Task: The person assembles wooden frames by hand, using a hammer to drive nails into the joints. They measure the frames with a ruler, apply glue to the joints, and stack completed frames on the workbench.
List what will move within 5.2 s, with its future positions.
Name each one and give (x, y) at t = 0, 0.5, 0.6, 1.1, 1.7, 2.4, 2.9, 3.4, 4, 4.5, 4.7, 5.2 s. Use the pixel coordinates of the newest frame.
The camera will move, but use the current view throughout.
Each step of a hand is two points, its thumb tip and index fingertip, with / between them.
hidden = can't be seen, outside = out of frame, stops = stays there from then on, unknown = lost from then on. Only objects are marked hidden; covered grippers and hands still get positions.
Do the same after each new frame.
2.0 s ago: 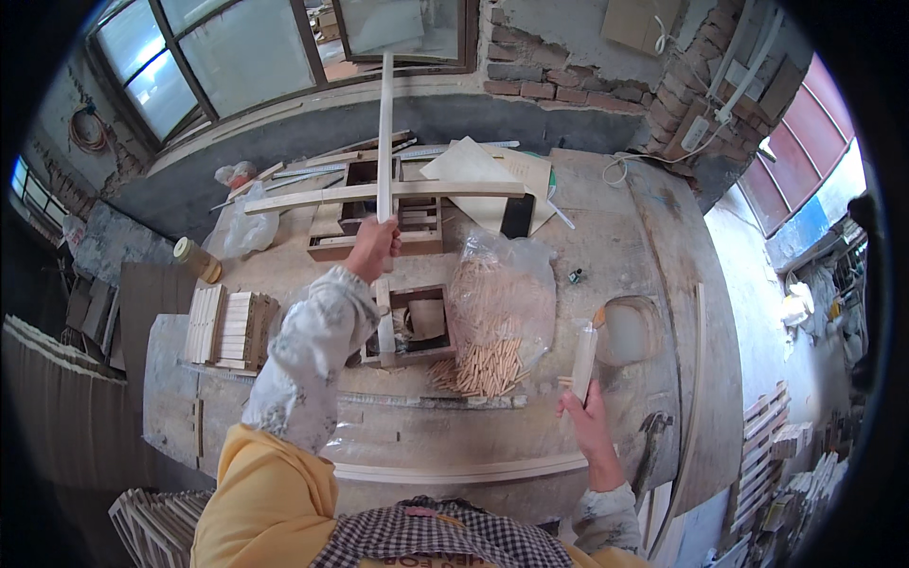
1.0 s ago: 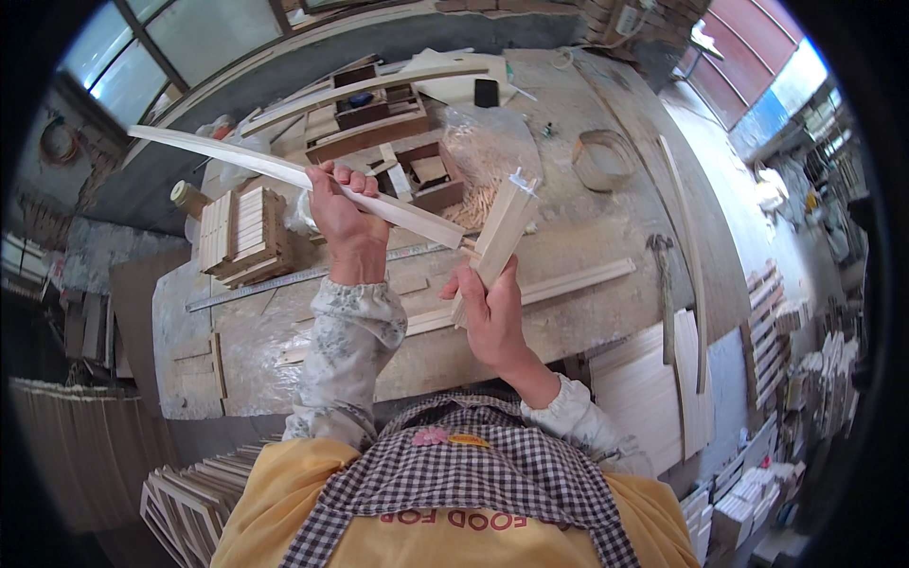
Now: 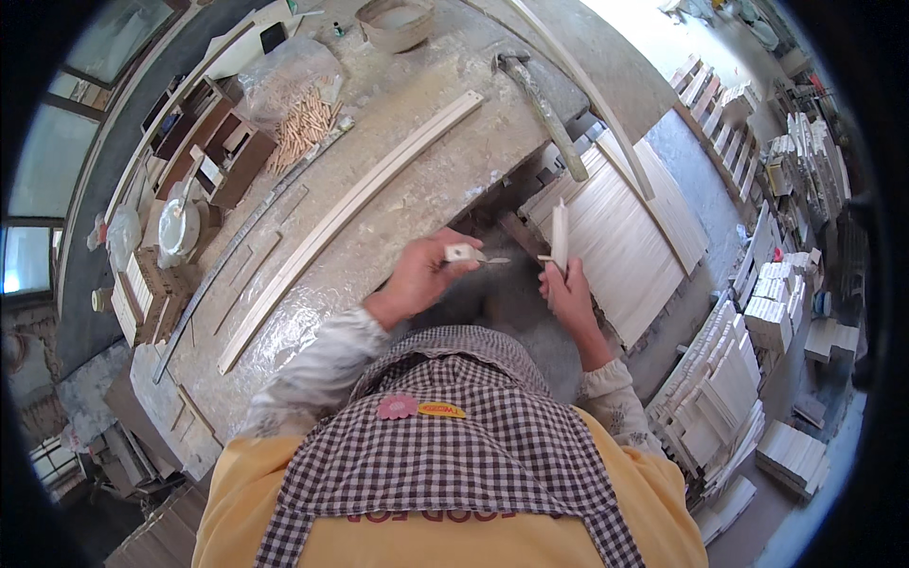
long wooden strip with end crosspiece: (460, 254) (475, 281) (474, 281) (468, 289) (460, 299) (415, 298) (368, 297) (334, 293) (349, 248) (340, 254) (344, 236) (343, 184)
short wooden crosspiece with dowels: (560, 239) (483, 263) (481, 264) (455, 288) (478, 332) (443, 278) (215, 304) (555, 162) (478, 130) (482, 122) (481, 100) (471, 58)
left hand: (469, 268)/(475, 250) (478, 290)/(483, 272) (480, 289)/(483, 272) (472, 339)/(475, 319) (451, 332)/(447, 335) (424, 291)/(411, 278) (228, 322)/(230, 320) (322, 317)/(309, 311) (284, 336)/(265, 338) (287, 335)/(269, 332) (287, 319)/(268, 319) (286, 277)/(273, 277)
right hand: (547, 264)/(551, 265) (499, 285)/(500, 271) (496, 284)/(497, 271) (486, 297)/(480, 282) (494, 328)/(498, 328) (484, 286)/(502, 227) (477, 292)/(485, 274) (361, 302)/(343, 261) (483, 133)/(484, 146) (481, 130)/(485, 140) (484, 113)/(481, 115) (470, 77)/(470, 71)

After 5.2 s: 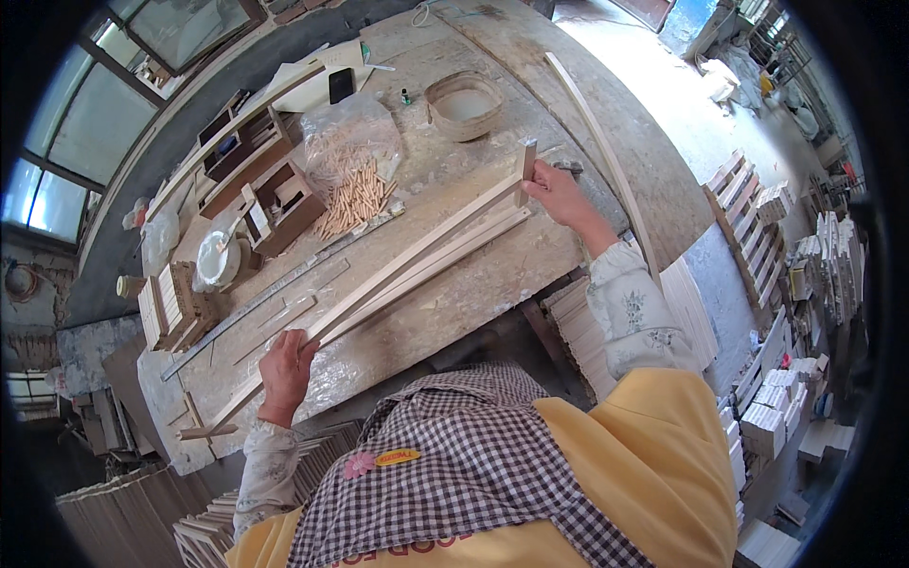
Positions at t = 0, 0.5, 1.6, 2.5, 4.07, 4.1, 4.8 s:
long wooden strip with end crosspiece: (384, 274) (392, 276) (340, 297) (320, 294) (382, 289) (384, 285) (394, 278)
short wooden crosspiece with dowels: (525, 173) (528, 174) (507, 189) (477, 194) (533, 188) (534, 189) (538, 183)
long wooden rail: (398, 284) (398, 284) (398, 284) (398, 284) (325, 251) (328, 249) (352, 278)
left hand: (315, 345)/(303, 341) (324, 345)/(314, 342) (309, 323)/(275, 302) (252, 365)/(233, 371) (332, 333)/(313, 331) (334, 334)/(315, 330) (350, 327)/(333, 325)
right hand: (521, 186)/(522, 178) (528, 198)/(538, 191) (473, 176)/(500, 189) (478, 169)/(504, 185) (546, 204)/(541, 196) (545, 204)/(540, 192) (540, 201)/(537, 181)

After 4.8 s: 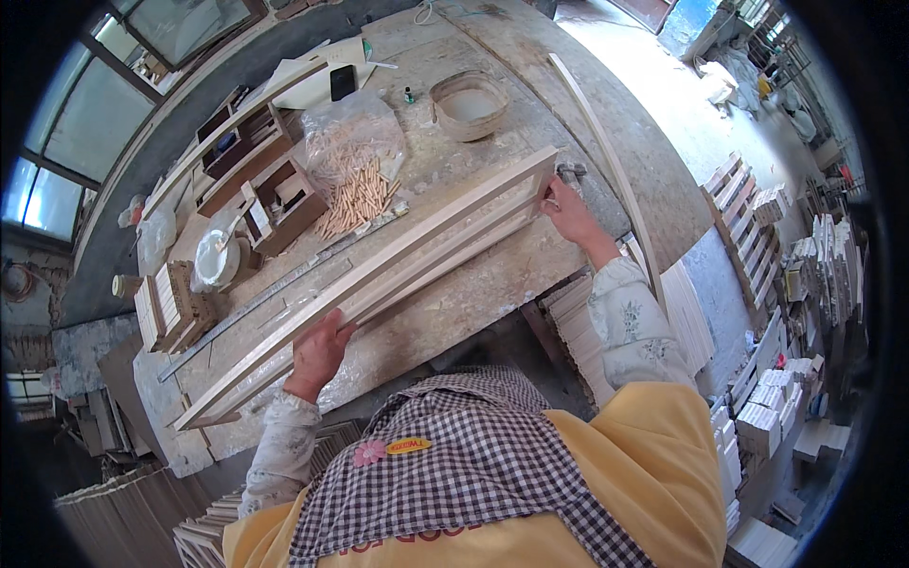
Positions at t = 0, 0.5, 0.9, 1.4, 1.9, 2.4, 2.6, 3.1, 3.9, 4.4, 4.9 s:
long wooden strip with end crosspiece: (398, 278) (375, 291) (333, 314) (322, 311) (319, 313) (351, 299) (305, 333) (356, 317) (354, 308) (371, 285) (360, 299)
short wooden crosspiece with dowels: (544, 185) (532, 195) (526, 191) (515, 183) (511, 192) (559, 179) (483, 224) (552, 182) (547, 191) (542, 198) (544, 201)
long wooden rail: (355, 278) (349, 288) (329, 296) (315, 279) (312, 282) (348, 278) (314, 311) (355, 306) (347, 297) (360, 281) (363, 285)
long wooden rail: (398, 293) (390, 303) (390, 306) (396, 290) (392, 293) (389, 294) (382, 300) (393, 310) (388, 305) (392, 292) (338, 328)
claw hammer: (572, 173) (572, 173) (572, 173) (572, 173) (572, 173) (572, 173) (572, 173) (572, 173) (572, 173) (572, 173) (613, 224)
long thin wooden slat: (294, 317) (294, 317) (294, 317) (294, 317) (294, 317) (294, 317) (294, 317) (294, 317) (347, 377) (354, 278) (452, 227)
left hand: (353, 328)/(336, 326) (354, 325)/(343, 310) (302, 347)/(266, 341) (255, 379)/(231, 387) (256, 378)/(234, 387) (152, 397)/(138, 394) (186, 364)/(180, 356) (329, 361)/(323, 344) (333, 391)/(337, 374) (346, 297)/(342, 262) (471, 234)/(471, 204)
right hand: (544, 202)/(541, 182) (494, 142)/(501, 147) (516, 149)/(529, 160) (506, 134)/(533, 152) (508, 131)/(534, 148) (520, 140)/(545, 161) (516, 141)/(540, 160) (526, 147)/(544, 165) (510, 158)/(524, 169) (594, 201)/(612, 194) (592, 269)/(596, 266)

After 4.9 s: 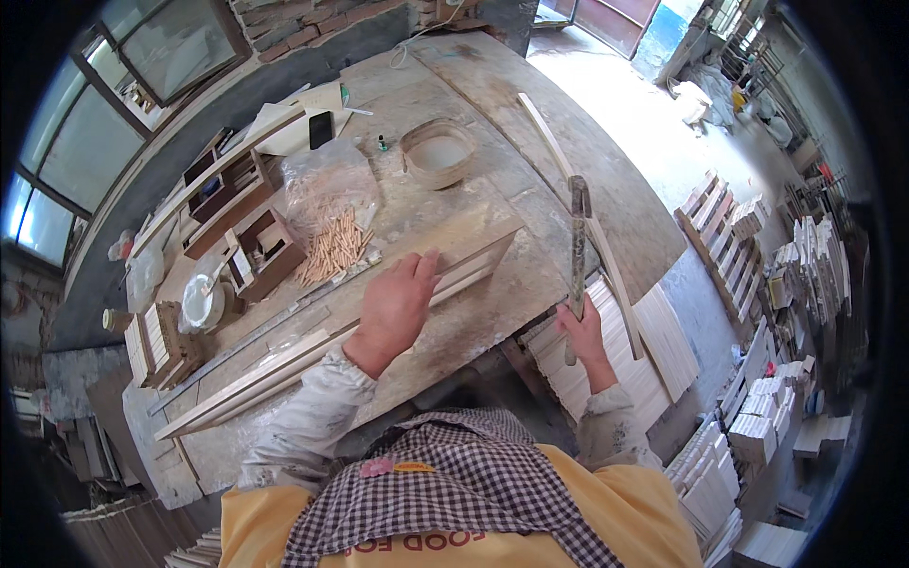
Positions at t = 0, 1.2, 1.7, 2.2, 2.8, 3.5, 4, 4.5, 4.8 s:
long wooden strip with end crosspiece: (334, 348) (299, 363) (263, 383) (235, 399) (237, 403) (297, 403) (353, 387) (355, 385) (360, 381)
short wooden crosspiece with dowels: (504, 248) hidden (423, 304) hidden hidden hidden (498, 301) (490, 307) (489, 305)
long wooden rail: (338, 334) (295, 353) (253, 361) (213, 379) (219, 386) (317, 427) (379, 427) stops
long wooden rail: (320, 371) (300, 375) (275, 398) (249, 417) (250, 417) (287, 392) (331, 345) stops
claw hammer: (577, 263) (561, 266) (362, 335) (188, 407) (140, 428) (291, 369) (562, 276) (565, 267) (565, 267)
long thin wooden slat: (419, 277) (382, 292) (209, 389) (183, 405) (189, 396) (282, 436) (308, 449) (324, 390) (314, 379)
left hand: (436, 284)/(434, 255) (404, 295)/(411, 278) (211, 402)/(207, 385) (216, 405)/(190, 390) (212, 391)/(195, 378) (300, 438)/(293, 429) (321, 460)/(315, 449) (319, 398)/(306, 390) (352, 397)/(337, 375)
right hand: (560, 306)/(564, 303) (561, 286)/(567, 261) (371, 330)/(387, 327) (196, 402)/(190, 377) (143, 426)/(136, 397) (294, 356)/(307, 343) (544, 252)/(551, 261) (497, 283)/(480, 262) (510, 301)/(482, 284)

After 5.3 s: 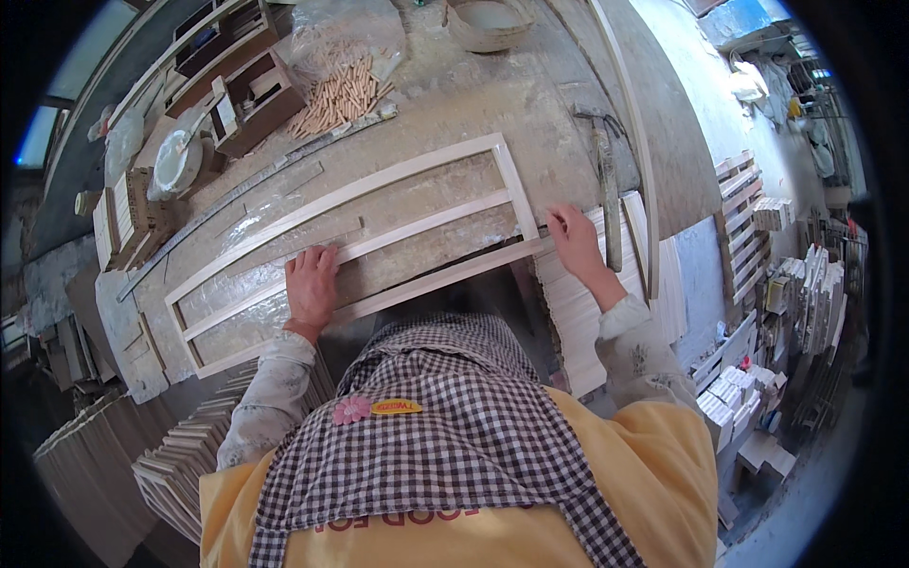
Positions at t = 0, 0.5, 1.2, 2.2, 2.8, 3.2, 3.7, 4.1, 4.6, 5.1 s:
long wooden strip with end crosspiece: (352, 251) (346, 257) (347, 255) (292, 276) (332, 256) (347, 255) (318, 264) (304, 268) (286, 274) (308, 260)
short wooden crosspiece with dowels: (517, 192) (522, 196) (519, 194) (517, 190) (508, 194) (521, 187) (530, 192) (532, 161) (516, 188) (512, 191)
long wooden rail: (369, 305) (368, 312) (368, 308) (317, 323) (356, 302) (370, 300) (342, 316) (277, 224) (277, 211) (293, 210)
long wooden rail: (327, 202) (324, 204) (328, 199) (251, 240) (292, 218) (306, 213) (283, 223) (281, 273) (282, 337) (314, 314)
short thin wooden shim: (230, 223) (230, 223) (230, 223) (230, 223) (230, 223) (230, 223) (230, 223) (237, 218) (244, 214) (251, 210)
left hand: (334, 268)/(333, 248) (329, 275)/(330, 255) (326, 275)/(328, 254) (228, 378)/(203, 362) (192, 315)/(181, 298) (190, 313)/(188, 302) (309, 342)/(304, 318) (211, 265)/(207, 251) (245, 219)/(240, 229) (249, 215)/(241, 203)
right hand: (546, 220)/(545, 209) (517, 202)/(513, 208) (536, 231)/(537, 242) (564, 226)/(556, 228) (579, 234)/(587, 225) (562, 241)/(565, 235) (554, 233)/(550, 237) (522, 154)/(540, 133) (524, 185)/(527, 177) (506, 208)/(514, 185)

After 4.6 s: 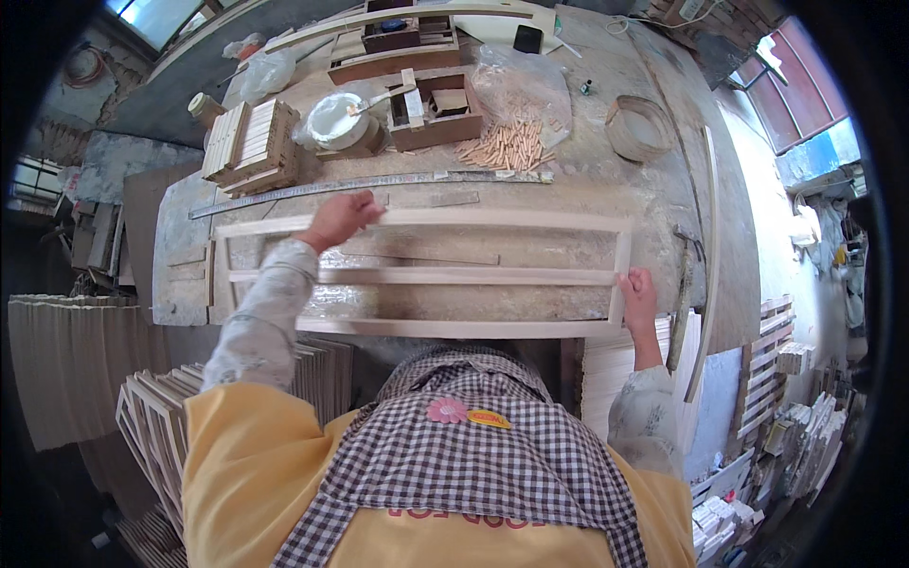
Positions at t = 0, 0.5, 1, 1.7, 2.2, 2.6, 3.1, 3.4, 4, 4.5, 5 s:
long wooden strip with end crosspiece: (419, 275) (427, 272) (446, 269) (455, 270) (468, 263) (462, 262) (493, 260) stops
short wooden crosspiece with dowels: (621, 277) (604, 278) (591, 286) (587, 290) (589, 292) stops
long wooden rail: (423, 216) (426, 223) (442, 221) (455, 225) (462, 226) stops
long wooden rail: (423, 328) (431, 322) (454, 318) (498, 310) (516, 303) (514, 301) (504, 281) stops
claw hammer: (685, 291) (685, 291) (685, 291) (685, 291) (685, 291) (685, 291) (681, 292) (685, 289) (652, 305) (638, 297) (633, 290)
short thin wooden shim: (372, 204) (375, 204) (446, 192) (540, 243) (541, 242) (540, 242) (565, 265) (581, 262) stops
left hand: (383, 209)/(369, 216) (372, 207)/(369, 193) (441, 204)/(433, 188) (539, 250)/(543, 229) (540, 245)/(546, 231) (539, 247)/(545, 231) (561, 241)/(561, 242) (573, 254)/(564, 256) stops
right hand: (620, 277)/(623, 271) (598, 292)/(610, 274) (592, 302)/(606, 280) (633, 274)/(639, 259) (605, 253)/(610, 216) (599, 252)/(603, 214) (670, 291)/(684, 295) (676, 289)/(684, 298) (641, 303)/(645, 301) (627, 304)/(636, 290) (620, 301)/(632, 286)

